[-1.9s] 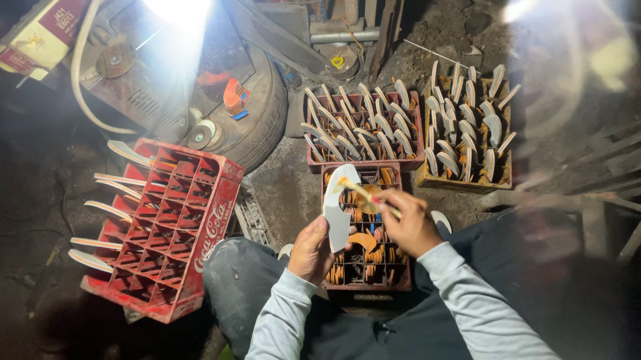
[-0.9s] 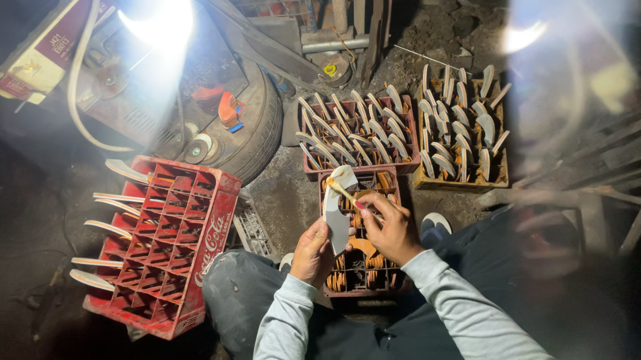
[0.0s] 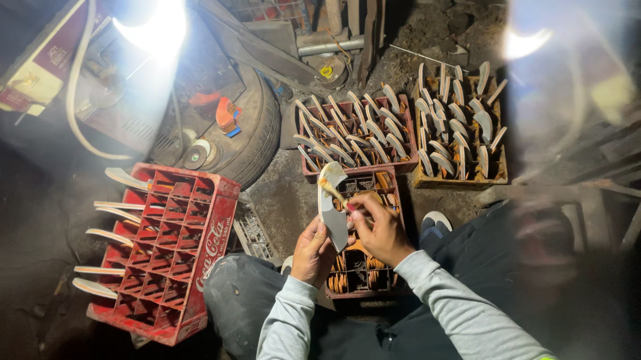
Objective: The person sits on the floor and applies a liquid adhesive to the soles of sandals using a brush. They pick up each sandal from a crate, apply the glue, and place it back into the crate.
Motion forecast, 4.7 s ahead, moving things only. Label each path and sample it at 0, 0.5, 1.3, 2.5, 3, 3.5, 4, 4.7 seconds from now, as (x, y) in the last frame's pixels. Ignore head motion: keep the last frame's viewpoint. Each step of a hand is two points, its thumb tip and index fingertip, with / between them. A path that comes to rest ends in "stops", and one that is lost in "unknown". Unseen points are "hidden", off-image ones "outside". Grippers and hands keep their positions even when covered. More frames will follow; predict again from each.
glue brush with red band: (343, 201) (358, 192) (360, 210) (349, 206) (365, 184) (369, 184) (361, 183) (372, 181)
right hand: (357, 212)/(353, 205) (371, 199)/(364, 192) (375, 212)/(367, 208) (366, 210)/(360, 205) (376, 198)/(374, 191) (378, 198)/(375, 190) (375, 196)/(370, 191) (382, 196)/(378, 192)

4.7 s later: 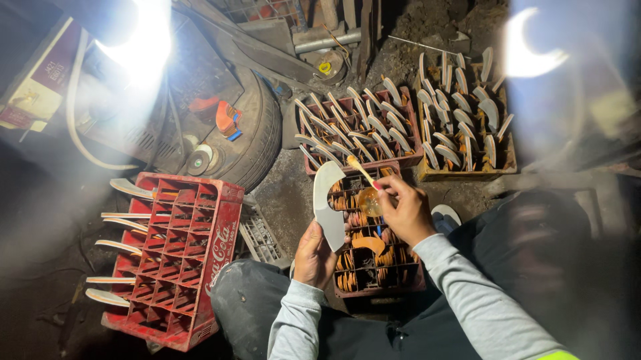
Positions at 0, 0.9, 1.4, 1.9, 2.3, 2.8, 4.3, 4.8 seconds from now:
glue brush with red band: (369, 178) (383, 202) (381, 203) (356, 210) (363, 206) (371, 201) (385, 186) (352, 222)
white curved layered piece: (325, 205) (299, 201) (308, 203) (326, 208) (334, 220) (344, 228) (351, 230) (328, 213)
left hand: (315, 223)/(332, 210) (304, 233)/(307, 209) (310, 233)/(310, 221) (312, 225)/(320, 227) (317, 231)/(323, 234) (325, 238)/(331, 239) (327, 240)/(333, 242) (312, 225)/(319, 228)
right hand: (379, 193)/(375, 188) (394, 204)/(387, 200) (392, 212)/(388, 206) (375, 216)/(368, 208) (383, 209)/(376, 205) (390, 204)/(385, 198) (404, 191)/(400, 187) (371, 232)/(367, 223)

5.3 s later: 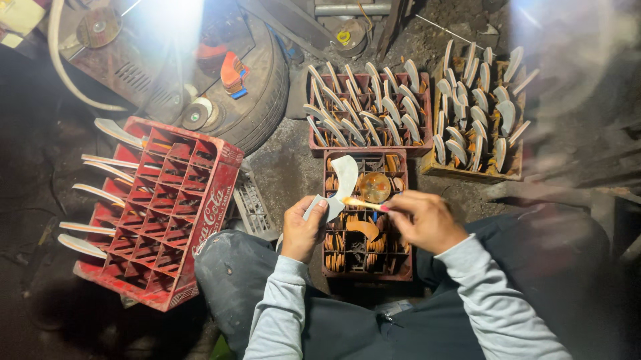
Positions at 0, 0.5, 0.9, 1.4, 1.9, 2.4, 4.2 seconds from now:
glue brush with red band: (371, 205) (393, 177) (391, 170) (365, 205) (371, 199) (404, 151) (389, 189)
white curved layered piece: (340, 192) (345, 193) (347, 193) (341, 191) (340, 188) (212, 208) (91, 307)
left hand: (323, 201)/(330, 204) (322, 205)/(332, 208) (325, 204)/(333, 207) (323, 202)/(330, 205) (321, 200)/(328, 201) (212, 236)/(237, 215) (123, 296)/(109, 294)
right hand: (390, 213)/(385, 207) (414, 187)/(410, 180) (409, 182)/(405, 176) (384, 217)/(380, 209) (398, 204)/(395, 197) (424, 167)/(424, 162) (382, 181)/(387, 183)

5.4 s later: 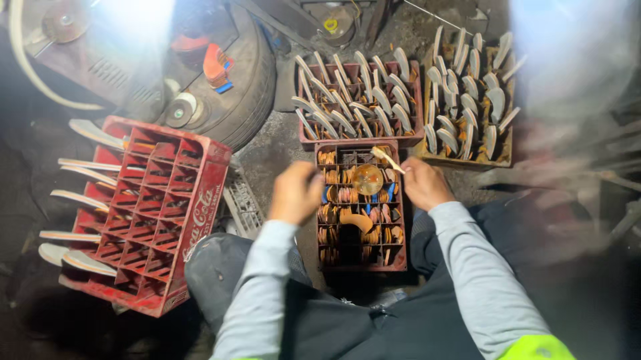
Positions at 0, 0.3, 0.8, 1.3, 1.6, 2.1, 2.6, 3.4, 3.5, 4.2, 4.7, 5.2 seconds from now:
glue brush with red band: (392, 162) (396, 168) (386, 183) (385, 184) (382, 186) (390, 178) (377, 190) (361, 189) (366, 181) (355, 182) (366, 175) (359, 184)
orange curved flat piece: (358, 220) (358, 220) (365, 217) (372, 213) (368, 216) (330, 192) (286, 182) (336, 179) (339, 181) (340, 178) (334, 176) (341, 178)
left hand: (315, 184)/(314, 178) (357, 220)/(358, 213) (359, 224)/(359, 214) (368, 223)/(358, 223) (365, 224)/(357, 225) (338, 203)/(337, 197) (274, 189)/(281, 179) (320, 193)/(329, 178) (321, 193)/(331, 178) (322, 193)/(329, 177) (315, 191)/(323, 176) (320, 191)/(328, 178)
right hand: (409, 170)/(405, 168) (407, 179)/(406, 176) (398, 194)/(396, 188) (390, 199)/(392, 191) (387, 197)/(388, 192) (404, 192)/(400, 190) (403, 201)/(391, 200) (379, 191)/(375, 186) (382, 186)/(378, 182) (371, 190)/(369, 184) (380, 182)/(377, 179) (372, 189)/(367, 185)

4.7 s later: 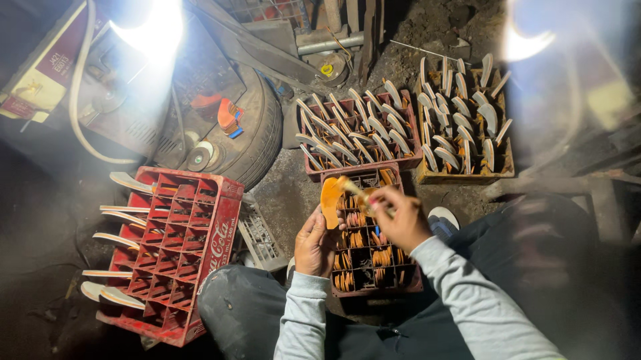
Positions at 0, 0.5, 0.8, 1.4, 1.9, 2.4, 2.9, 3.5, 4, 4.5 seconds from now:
glue brush with red band: (365, 197) (357, 206) (376, 183) (351, 216) (353, 208) (354, 201) (378, 187) (386, 204) (383, 197) (370, 229)
orange curved flat piece: (330, 201) (337, 202) (334, 203) (332, 201) (330, 199) (330, 200) (322, 203) (369, 247) (350, 224) (343, 220)
left hand: (317, 216)/(325, 201) (321, 216)/(330, 203) (321, 216)/(329, 203) (314, 214)/(324, 202) (317, 214)/(324, 200) (319, 215)/(324, 200) (326, 218)/(314, 194) (336, 223)/(358, 234) (330, 225)/(341, 221) (325, 223)/(334, 215)
right hand: (379, 203)/(376, 200) (370, 210)/(365, 207) (386, 195)/(383, 192) (366, 221)/(361, 215) (370, 209)/(365, 205) (367, 205)/(362, 202) (374, 204)/(376, 201) (391, 229)/(390, 234) (394, 211)/(389, 203) (385, 231)/(381, 224)

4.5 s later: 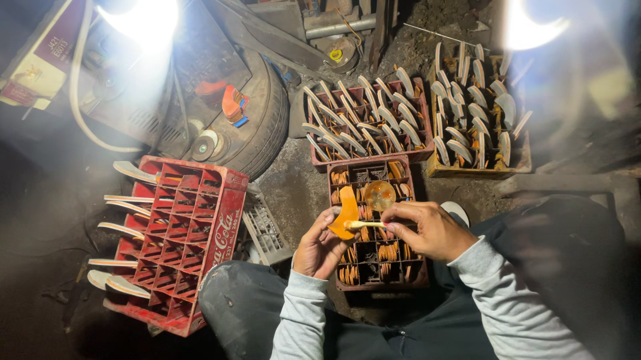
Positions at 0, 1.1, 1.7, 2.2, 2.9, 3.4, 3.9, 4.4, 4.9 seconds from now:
glue brush with red band: (375, 224) (386, 215) (385, 202) (396, 187) (383, 216) (405, 161) (395, 158) (404, 162) (401, 167)
orange curved flat piece: (347, 214) (360, 226) (357, 223) (354, 222) (354, 219) (353, 223) (324, 227) (108, 354) (119, 349)
left hand: (328, 218)/(337, 209) (340, 227)/(350, 219) (338, 222)/(350, 214) (335, 221)/(346, 214) (334, 220)/(347, 212) (334, 225)/(348, 212) (312, 241)/(318, 212) outside/(99, 343) outside/(114, 354)
right hand: (390, 227)/(386, 219) (402, 212)/(398, 205) (396, 206)/(394, 202) (404, 196)/(403, 192) (397, 214)/(393, 208) (417, 174)/(416, 169) (413, 171)/(413, 167) (420, 169)/(420, 167) (412, 171)/(415, 171)

